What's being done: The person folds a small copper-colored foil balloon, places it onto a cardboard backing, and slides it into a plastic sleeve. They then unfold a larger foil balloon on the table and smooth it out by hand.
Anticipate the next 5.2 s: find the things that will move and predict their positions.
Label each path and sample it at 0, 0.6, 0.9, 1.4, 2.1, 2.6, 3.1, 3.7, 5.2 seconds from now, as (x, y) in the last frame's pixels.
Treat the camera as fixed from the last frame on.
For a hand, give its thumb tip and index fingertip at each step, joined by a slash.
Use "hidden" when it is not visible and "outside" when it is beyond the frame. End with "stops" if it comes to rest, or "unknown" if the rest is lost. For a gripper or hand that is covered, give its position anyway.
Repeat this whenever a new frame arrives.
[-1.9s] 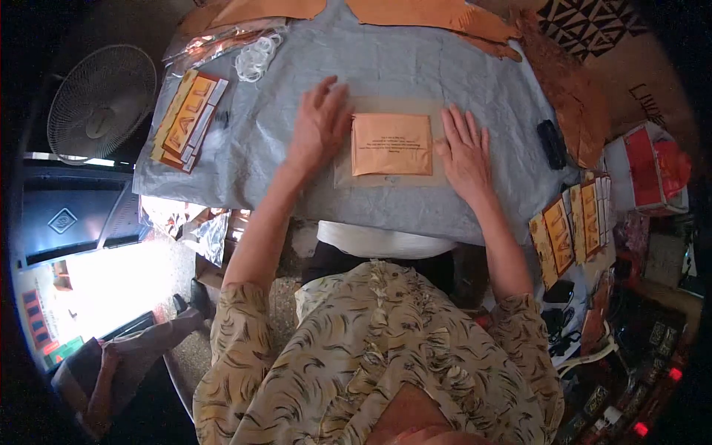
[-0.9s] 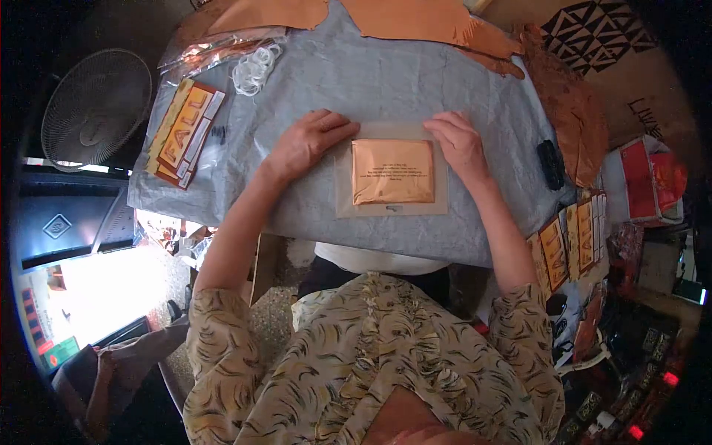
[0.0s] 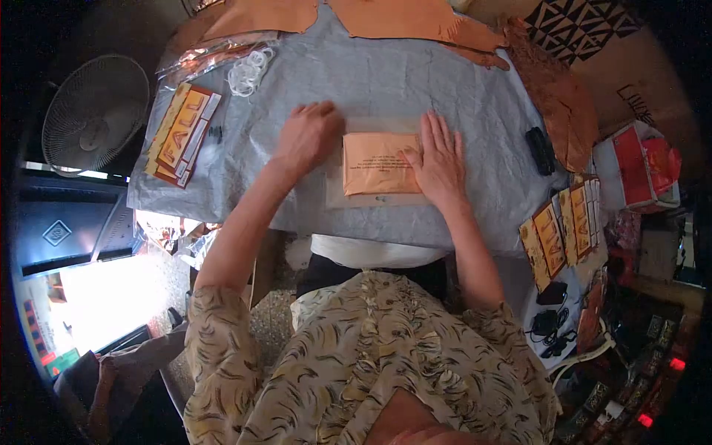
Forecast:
clear plastic sleeve with folded copper balloon: (382, 162) (379, 204) (301, 272) (218, 283) hidden hidden hidden hidden hidden
copper foil letter A balloon: hidden hidden hidden hidden (571, 106) (575, 102) (577, 94) (571, 82) (370, 109)
left hand: (338, 137)/(344, 120) (344, 189)/(326, 180) (252, 296)/(262, 294) (217, 286)/(223, 283) (420, 221)/(424, 212) (543, 121)/(541, 118) (563, 117)/(550, 106) (589, 97)/(585, 84) (287, 118)/(301, 99)
right hand: (406, 148)/(426, 115) (425, 146)/(419, 139) (320, 212)/(319, 210) (375, 231)/(366, 226) (562, 164)/(575, 149) (567, 156)/(570, 149) (609, 145)/(612, 137) (559, 113)/(563, 107) (399, 159)/(400, 117)

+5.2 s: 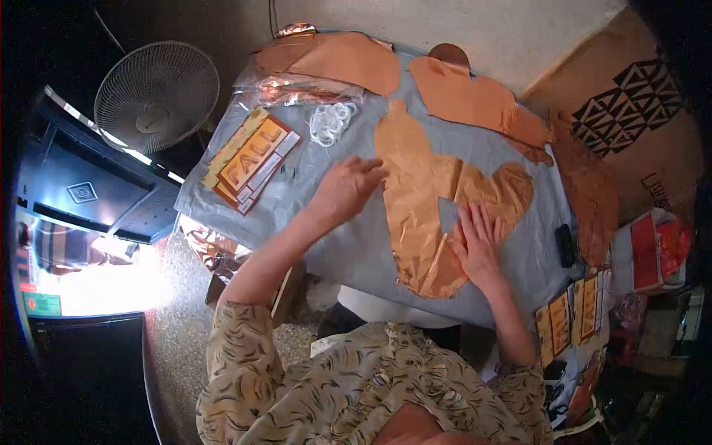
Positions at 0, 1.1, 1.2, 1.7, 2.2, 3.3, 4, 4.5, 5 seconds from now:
copper foil letter balloon: hidden hidden hidden (345, 66) (356, 70) (479, 97) (497, 204) (471, 212) (476, 209)
left hand: (367, 184)/(384, 171) (372, 74)/(361, 77) (375, 71)/(364, 74) (372, 83)/(374, 81) (368, 57)/(364, 53) (341, 55)/(332, 45) (414, 146)/(413, 140) (448, 164)/(437, 141) (456, 146)/(444, 137)
right hand: (452, 241)/(462, 205) (391, 67)/(390, 51) (385, 64)/(383, 54) (383, 52)/(387, 55) (381, 54)/(379, 52) (581, 137)/(581, 127) (493, 282)/(499, 277) (443, 307)/(454, 280) (460, 281)/(476, 250)

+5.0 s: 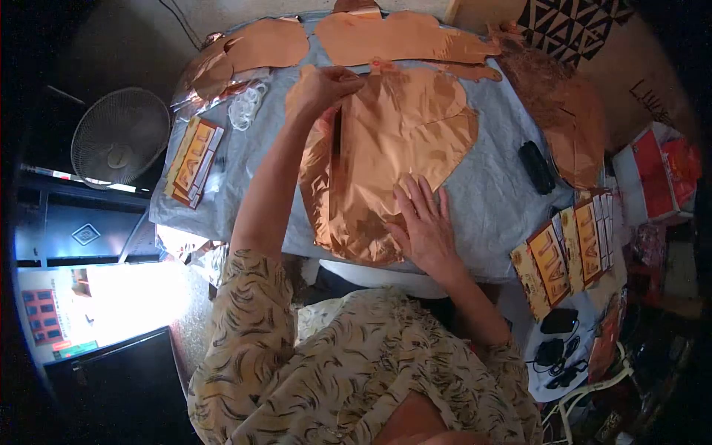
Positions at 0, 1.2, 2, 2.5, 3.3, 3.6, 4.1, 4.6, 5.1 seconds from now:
copper foil letter balloon: (395, 145) (367, 161) (365, 172) (372, 161) (384, 156) (390, 153) (381, 159) (376, 163) (387, 163)
left hand: (360, 86)/(351, 83) (345, 137)/(336, 130) (339, 152)/(349, 149) (320, 143)/(317, 124) (359, 97)/(346, 85) (369, 100)/(357, 87) (334, 116)/(335, 94) (328, 126)/(320, 103) (339, 210)/(330, 167)
right hand: (392, 227)/(399, 189) (375, 219)/(381, 184) (399, 190)/(394, 187) (393, 193)/(391, 192) (404, 202)/(403, 198) (403, 203)/(402, 198) (401, 203)/(400, 198) (399, 202)/(399, 199) (411, 190)/(411, 189)

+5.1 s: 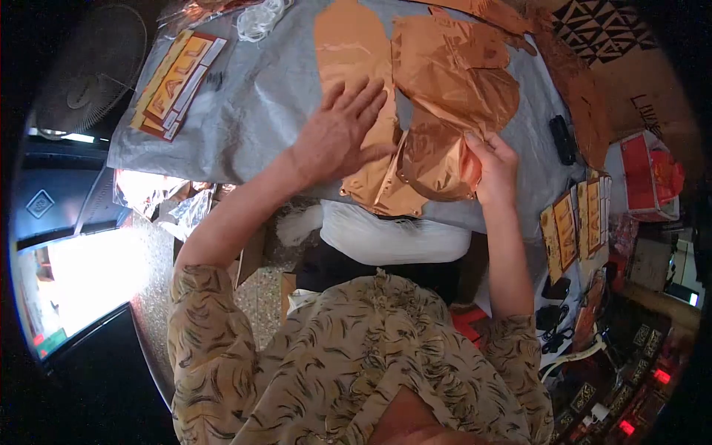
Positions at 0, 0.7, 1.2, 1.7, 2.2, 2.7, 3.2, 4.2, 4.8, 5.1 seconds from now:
copper foil letter balloon: (445, 100) (438, 99) (455, 97) (444, 98) (459, 90) (433, 97) (441, 86) (442, 102) stops
left hand: (390, 142)/(384, 90) (417, 24)/(403, 12) (456, 22)/(454, 22) (420, 28)/(418, 5) (404, 51)/(397, 22) (439, 30)/(431, 6) (477, 25)/(467, 19) (386, 61)/(379, 32) (419, 18)/(412, 13) (435, 14)/(422, 13)
right hand: (470, 134)/(468, 133) (459, 143)/(460, 143) (473, 138)/(473, 137) (467, 135)/(467, 134) (490, 95)/(496, 97) (449, 149)/(451, 147) (451, 150)/(454, 152) (458, 139)/(457, 141) (461, 142)/(461, 142) (463, 146)/(460, 143)

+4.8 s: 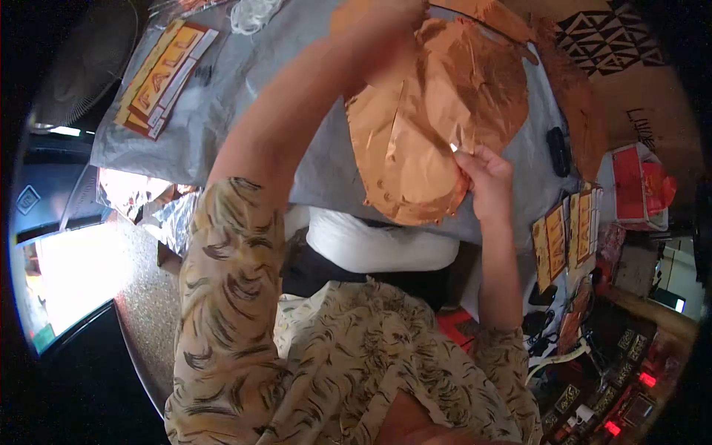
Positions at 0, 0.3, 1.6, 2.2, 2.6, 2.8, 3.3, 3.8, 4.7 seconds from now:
left hand: (428, 20)/(420, 15) (442, 17)/(428, 15) (453, 21)/(449, 19) (433, 32)/(431, 33) (447, 37)/(445, 34) (432, 28)/(428, 26) (399, 101)/(401, 63) (393, 94)/(401, 59) (400, 108)/(410, 85)
right hand: (460, 151)/(459, 152) (461, 156)/(458, 152) (452, 173)/(453, 160) (452, 172)/(454, 159) (444, 146)/(455, 114) (430, 147)/(441, 112) (433, 149)/(443, 114) stops

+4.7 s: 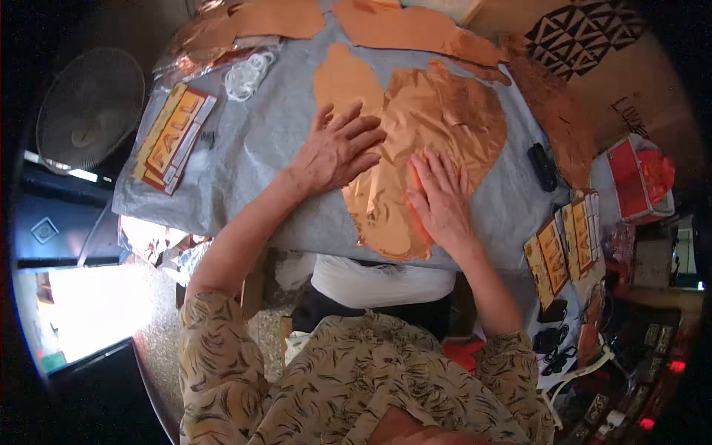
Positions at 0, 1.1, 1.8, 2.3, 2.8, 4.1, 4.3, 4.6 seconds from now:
copper foil letter balloon: (406, 29) (431, 29) (442, 13) outside outside (466, 152) (457, 155) (445, 154)
left hand: (375, 158)/(381, 135) (438, 51)/(434, 47) outside outside outside (409, 70)/(417, 58) (382, 69)/(385, 46) (381, 135)/(386, 126)
right hand: (413, 192)/(418, 156) (494, 112)/(495, 87) (436, 50)/(438, 38) (437, 54)/(442, 38) outside (455, 237)/(460, 213) (428, 220)/(430, 200) (434, 216)/(423, 201)

